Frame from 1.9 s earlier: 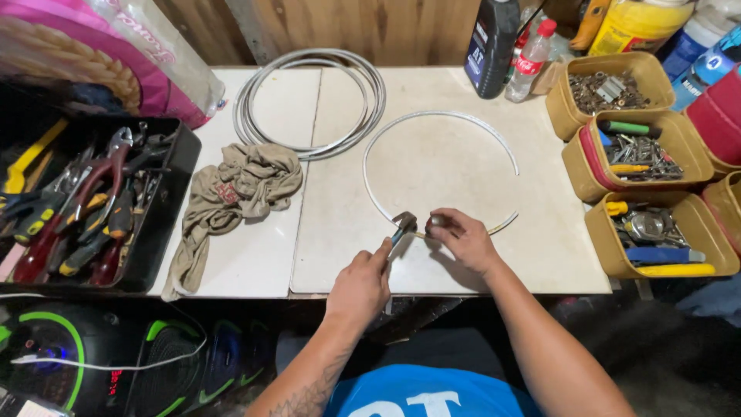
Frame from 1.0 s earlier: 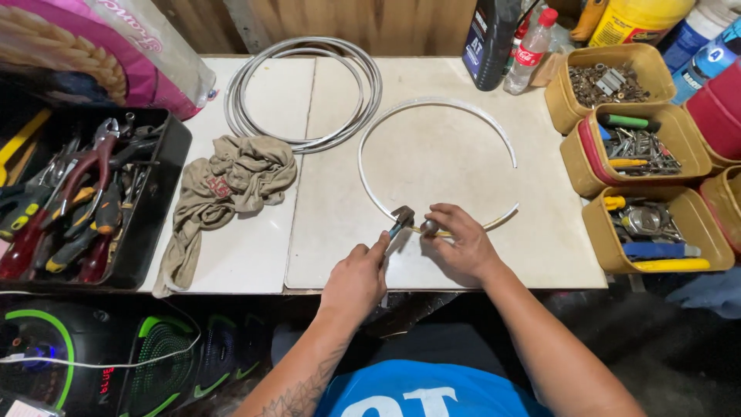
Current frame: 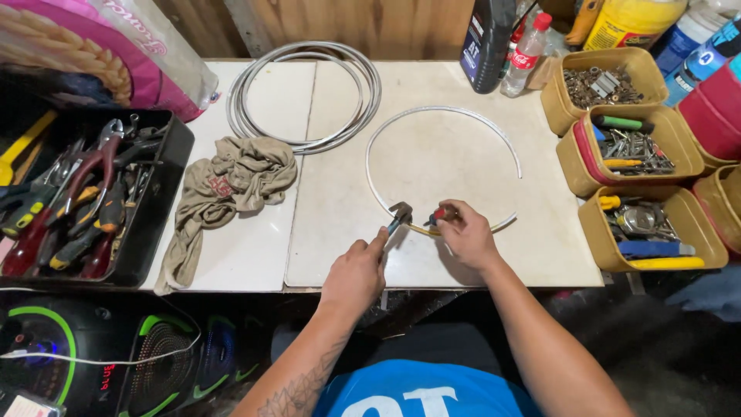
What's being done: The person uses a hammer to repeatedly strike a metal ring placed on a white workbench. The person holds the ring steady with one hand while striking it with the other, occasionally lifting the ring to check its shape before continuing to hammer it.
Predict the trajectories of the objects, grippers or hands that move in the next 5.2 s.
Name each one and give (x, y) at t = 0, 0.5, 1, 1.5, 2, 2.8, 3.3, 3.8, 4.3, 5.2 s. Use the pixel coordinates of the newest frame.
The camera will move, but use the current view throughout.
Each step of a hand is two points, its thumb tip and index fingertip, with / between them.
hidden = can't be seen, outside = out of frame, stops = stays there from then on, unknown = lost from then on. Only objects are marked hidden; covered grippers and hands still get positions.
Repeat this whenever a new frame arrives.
blue-handled claw hammer: (393, 226) (394, 226) (394, 226) (402, 202) (427, 196) (400, 220) (393, 228) stops
red-handled punch tool: (440, 214) (440, 213) (435, 213) (432, 213) (432, 216) (431, 216) (434, 214) (434, 218) (446, 245) (437, 217)
open silver metal ring with brass section: (443, 170) (443, 170) (443, 170) (443, 170) (443, 170) (443, 170) (443, 170) (443, 170) (460, 181) (452, 174)
left hand: (379, 256)/(384, 231) (381, 256)/(386, 231) (381, 256)/(385, 231) (388, 235)/(393, 206) (407, 237)/(418, 201) (389, 254)/(393, 225) (379, 258)/(385, 233) (378, 262)/(384, 234) (379, 255)/(385, 226) (378, 255)/(384, 229)
right hand: (438, 224)/(442, 205) (435, 221)/(436, 201) (430, 222)/(432, 201) (430, 226)/(428, 205) (427, 229)/(427, 211) (425, 233)/(426, 209) (425, 223)/(425, 210) (425, 228)/(429, 215) (437, 258)/(440, 231) (438, 221)/(443, 205)

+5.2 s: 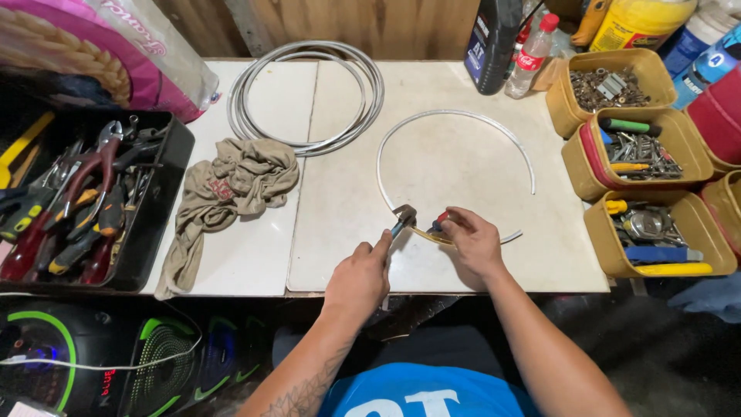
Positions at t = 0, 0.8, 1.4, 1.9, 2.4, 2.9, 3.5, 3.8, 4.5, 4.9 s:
blue-handled claw hammer: (397, 229) (398, 228) (398, 229) (398, 229) (416, 218) (436, 233) (420, 230) (398, 229) stops
left hand: (381, 261)/(388, 233) (383, 259)/(388, 233) (381, 261)/(388, 234) (384, 260)/(388, 234) (400, 257)/(409, 224) (406, 270)/(423, 241) (396, 265)/(409, 240) (383, 260)/(391, 234) stops
right hand: (442, 225)/(447, 209) (438, 211)/(455, 200) (438, 226)/(455, 203) (432, 235)/(447, 210) (429, 240)/(440, 217) (432, 239)/(440, 223) (430, 245)/(440, 220) (438, 227)/(439, 214) (437, 240)/(438, 216) (450, 233)/(449, 218)

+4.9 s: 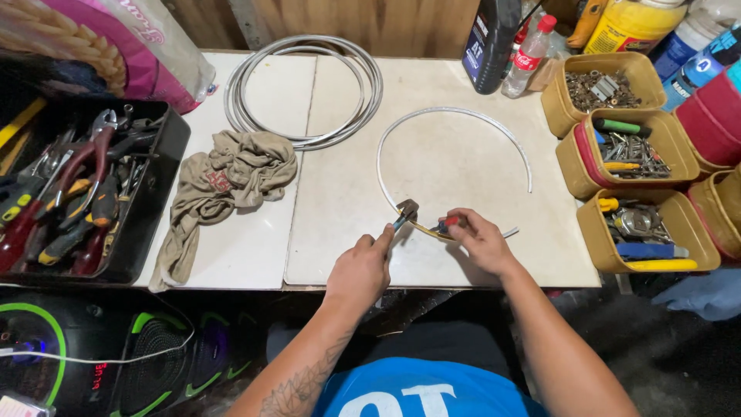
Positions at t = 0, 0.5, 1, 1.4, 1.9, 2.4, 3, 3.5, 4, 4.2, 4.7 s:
blue-handled claw hammer: (399, 222) (399, 224) (400, 225) (399, 224) (397, 225) (381, 215) (392, 242) (428, 225) (401, 238) (394, 242) (393, 242)
red-handled punch tool: (449, 221) (450, 224) (443, 215) (441, 210) (466, 222) (458, 194) (451, 220) (464, 207) (451, 214) (447, 216) (447, 219)
open silver metal ring with brass section: (454, 175) (454, 175) (454, 175) (454, 175) (482, 206) (444, 171) (430, 175) stops
left hand: (383, 255)/(390, 229) (383, 256)/(391, 230) (383, 256)/(392, 230) (383, 255)/(391, 230) (383, 257)/(389, 230) (371, 245)/(373, 220) (377, 283)/(383, 249) (409, 267)/(417, 228) (386, 278)/(391, 243) (381, 279)/(384, 247) (381, 281)/(383, 247)
right hand: (448, 229)/(447, 214) (444, 239)/(442, 220) (433, 225)/(435, 219) (434, 216)/(438, 221) (458, 227)/(465, 218) (447, 198)/(456, 187) (445, 225)/(446, 216) (459, 212)/(465, 194) (443, 222)/(449, 203) (440, 225)/(446, 204) (438, 230)/(442, 207)

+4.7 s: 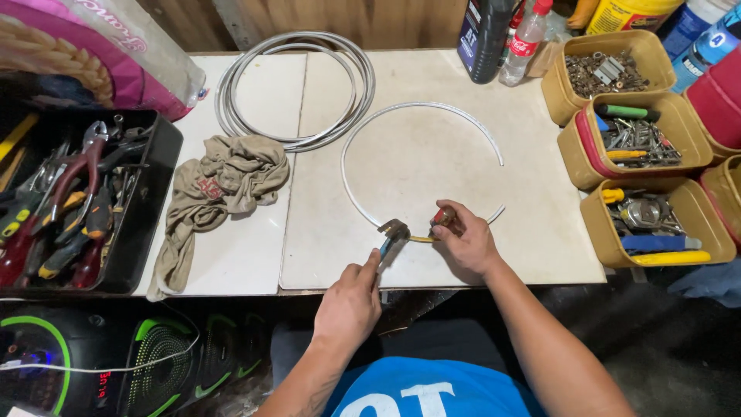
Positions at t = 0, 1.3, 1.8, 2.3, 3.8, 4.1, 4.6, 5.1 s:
blue-handled claw hammer: (387, 244) (432, 228) (420, 235) (388, 239) (420, 250) (405, 260) (387, 251) (386, 250)
red-handled punch tool: (443, 218) (445, 231) (440, 228) (440, 218) (456, 214) (456, 214) (459, 217) (442, 221)
open silver metal ring with brass section: (424, 171) (424, 171) (424, 171) (424, 171) (416, 180) (411, 180) (427, 176) (425, 174)
left hand: (376, 284)/(378, 250) (406, 269)/(420, 236) (398, 272)/(409, 245) (376, 270)/(380, 245) (393, 280)/(406, 257) (386, 294)/(393, 264) (367, 284)/(376, 254) (370, 283)/(377, 253)
right hand: (435, 230)/(438, 205) (428, 241)/(429, 231) (426, 244)/(429, 233) (437, 218)/(434, 212) (452, 221)/(455, 205) (453, 221)/(454, 209) (453, 228)/(457, 210) (437, 234)/(439, 210)

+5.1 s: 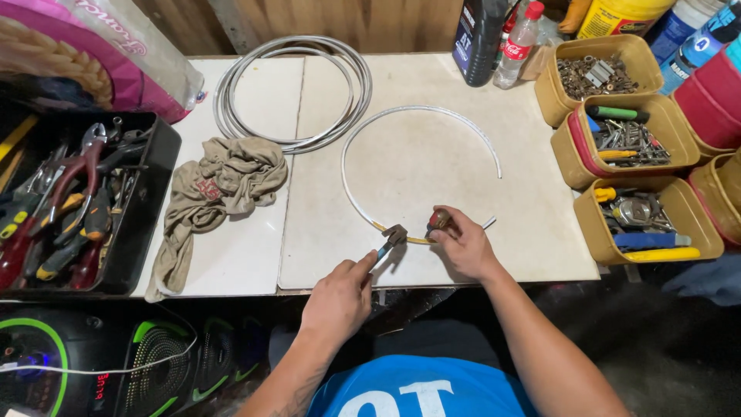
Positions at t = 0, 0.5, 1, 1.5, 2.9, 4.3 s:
blue-handled claw hammer: (383, 249) (417, 247) (412, 247) (381, 241) (418, 227) (428, 233)
red-handled punch tool: (438, 221) (470, 205) (468, 207) (436, 221) (434, 226) (441, 232)
left hand: (368, 282)/(374, 252) (398, 283)/(408, 254) (392, 281)/(402, 253) (369, 275)/(372, 249) (398, 264)/(407, 238) (402, 273)/(411, 240)
right hand: (433, 234)/(436, 210) (465, 210)/(472, 197) (463, 211)/(469, 201) (428, 235)/(436, 207) (429, 238)/(431, 222) (429, 240)/(428, 229)

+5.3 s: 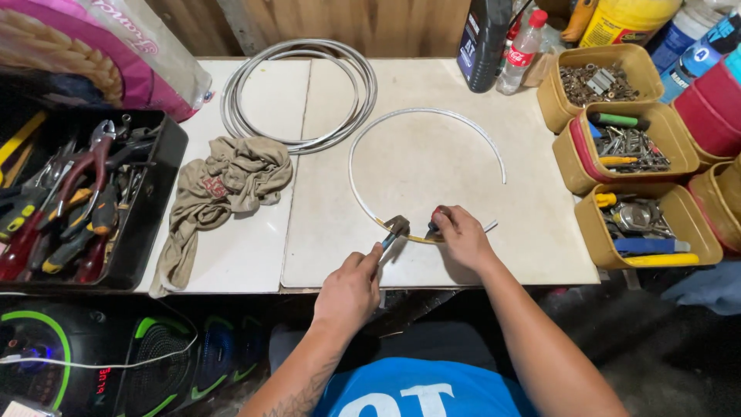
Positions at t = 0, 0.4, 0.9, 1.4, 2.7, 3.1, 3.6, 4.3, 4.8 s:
blue-handled claw hammer: (389, 239) (388, 240) (388, 239) (387, 239) (388, 239) (405, 226) (426, 226) (431, 218) (430, 229)
left hand: (374, 273)/(380, 248) (375, 272)/(381, 247) (375, 272)/(380, 247) (374, 272)/(379, 246) (375, 272)/(380, 248) (389, 263)/(397, 233) (402, 262)/(415, 234) (408, 254)/(420, 225) (403, 265)/(418, 236)
right hand: (433, 216)/(434, 218) (439, 211)/(440, 205) (436, 234)/(441, 206) stops

